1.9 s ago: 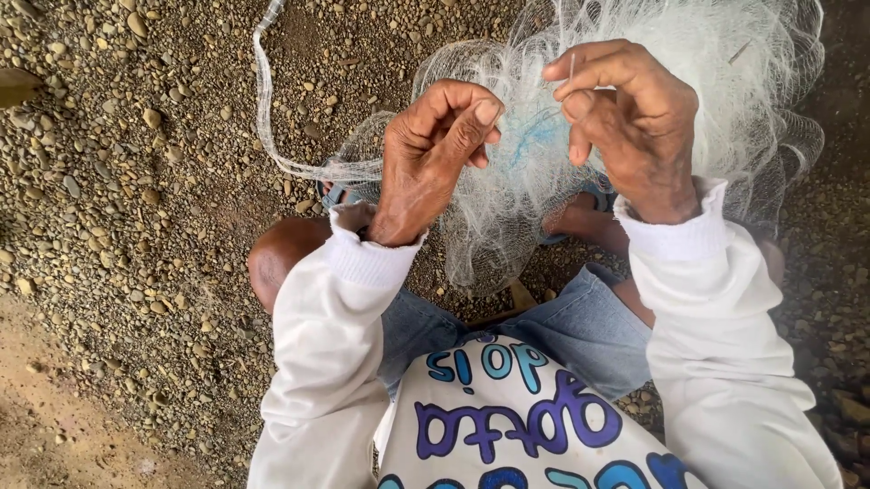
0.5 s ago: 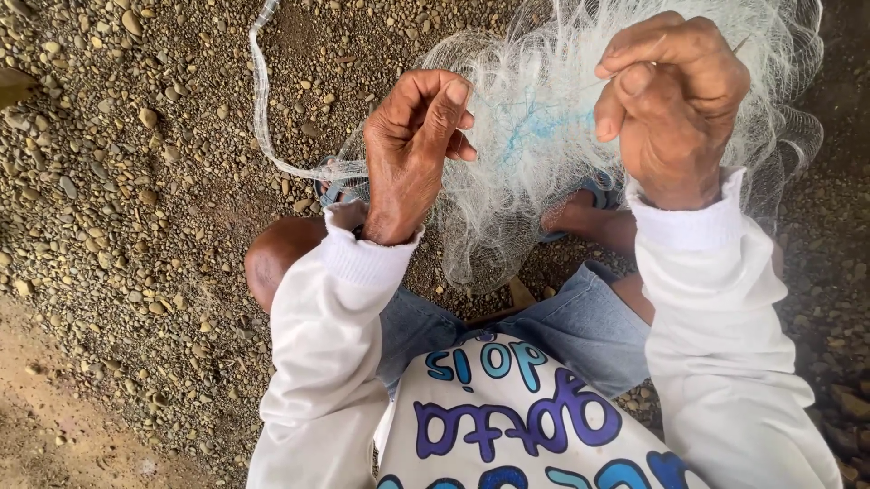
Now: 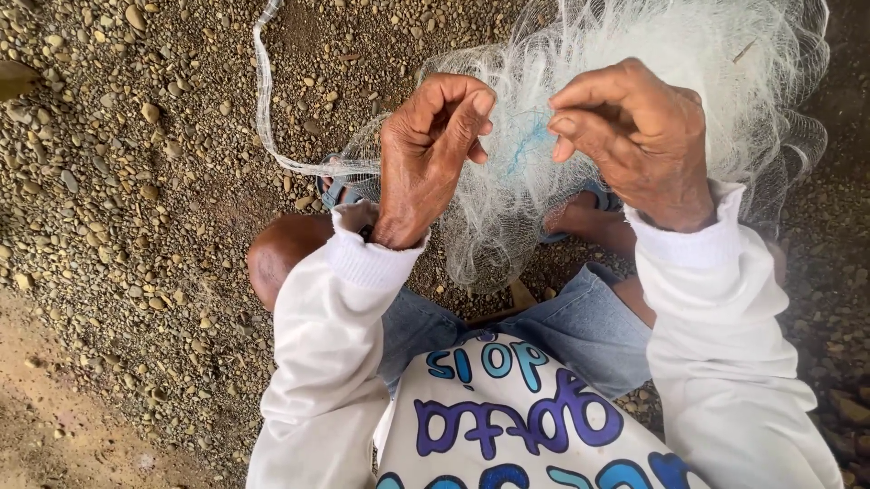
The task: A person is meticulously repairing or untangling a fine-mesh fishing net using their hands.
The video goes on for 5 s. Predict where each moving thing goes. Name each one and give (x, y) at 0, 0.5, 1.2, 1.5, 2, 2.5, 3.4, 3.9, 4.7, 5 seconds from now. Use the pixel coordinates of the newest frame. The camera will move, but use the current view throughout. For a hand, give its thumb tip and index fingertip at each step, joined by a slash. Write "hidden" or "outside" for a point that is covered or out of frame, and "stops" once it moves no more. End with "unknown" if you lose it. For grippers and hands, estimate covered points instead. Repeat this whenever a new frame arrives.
left hand: (483, 104)/(490, 107) (497, 115)/(499, 113) (499, 129)/(520, 124) (516, 145)/(524, 147) (513, 147)/(513, 142) (497, 123)/(501, 125) (511, 129)/(513, 125) (485, 114)/(487, 96) (508, 133)/(514, 106) (499, 132)/(499, 127)
right hand: (552, 124)/(556, 105) (548, 115)/(545, 123) (568, 101)/(569, 99) (567, 102)/(565, 106) (579, 110)/(568, 115) (537, 137)/(531, 141) (526, 137)/(525, 132) (530, 125)/(525, 121) (538, 133)/(529, 127) (566, 114)/(554, 112)

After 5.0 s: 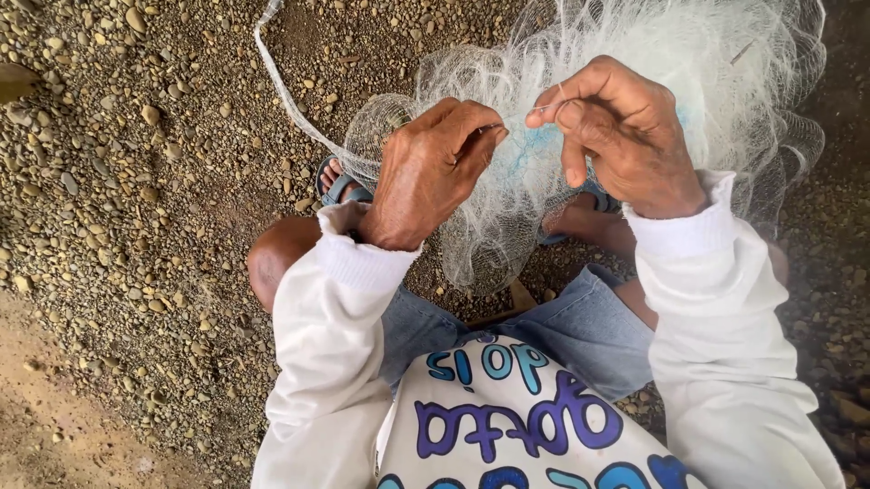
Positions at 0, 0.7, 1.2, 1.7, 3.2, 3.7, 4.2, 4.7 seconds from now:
left hand: (497, 131)/(497, 126) (512, 132)/(523, 135) (491, 114)/(506, 127) (488, 112)/(496, 118) (513, 130)/(521, 120) (513, 138)/(518, 135) (520, 142)/(522, 145) (510, 129)/(514, 134)
right hand: (563, 113)/(552, 111) (569, 111)/(555, 118) (563, 101)/(546, 99) (587, 92)/(581, 83) (523, 141)/(516, 106) (557, 96)/(555, 100) (559, 104)/(554, 106) (535, 134)/(536, 135)

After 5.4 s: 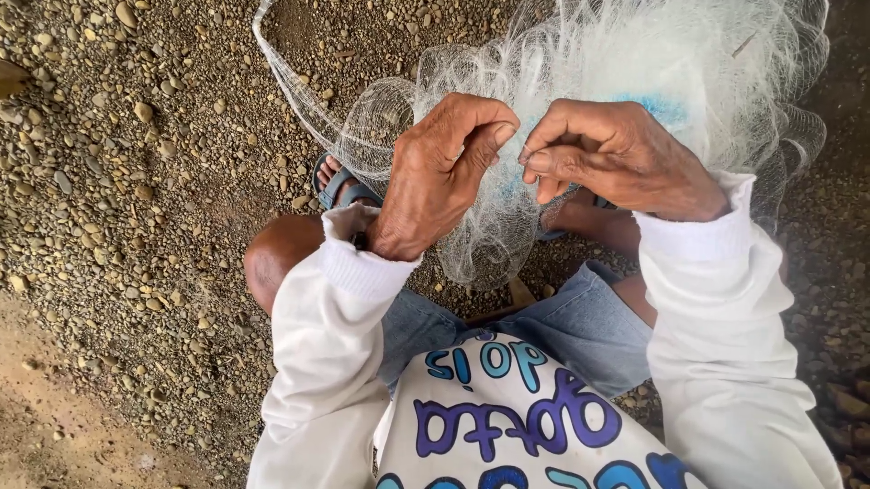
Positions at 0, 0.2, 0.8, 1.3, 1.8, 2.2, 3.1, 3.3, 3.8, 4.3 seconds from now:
left hand: (502, 130)/(508, 125) (505, 138)/(510, 145) (517, 155)/(529, 165) (505, 133)/(494, 141) (512, 136)/(523, 129) (525, 151)/(528, 130) (520, 130)/(528, 125) (509, 124)/(518, 121) (496, 121)/(498, 107) (508, 131)/(512, 115)
right hand: (534, 166)/(528, 167) (539, 174)/(529, 176) (539, 200)/(527, 202) (531, 170)/(523, 170) (536, 155)/(530, 156) (532, 153)/(531, 146) (534, 157)/(528, 143) (537, 145)/(519, 137) (511, 150)/(507, 137) (517, 145)/(518, 115)

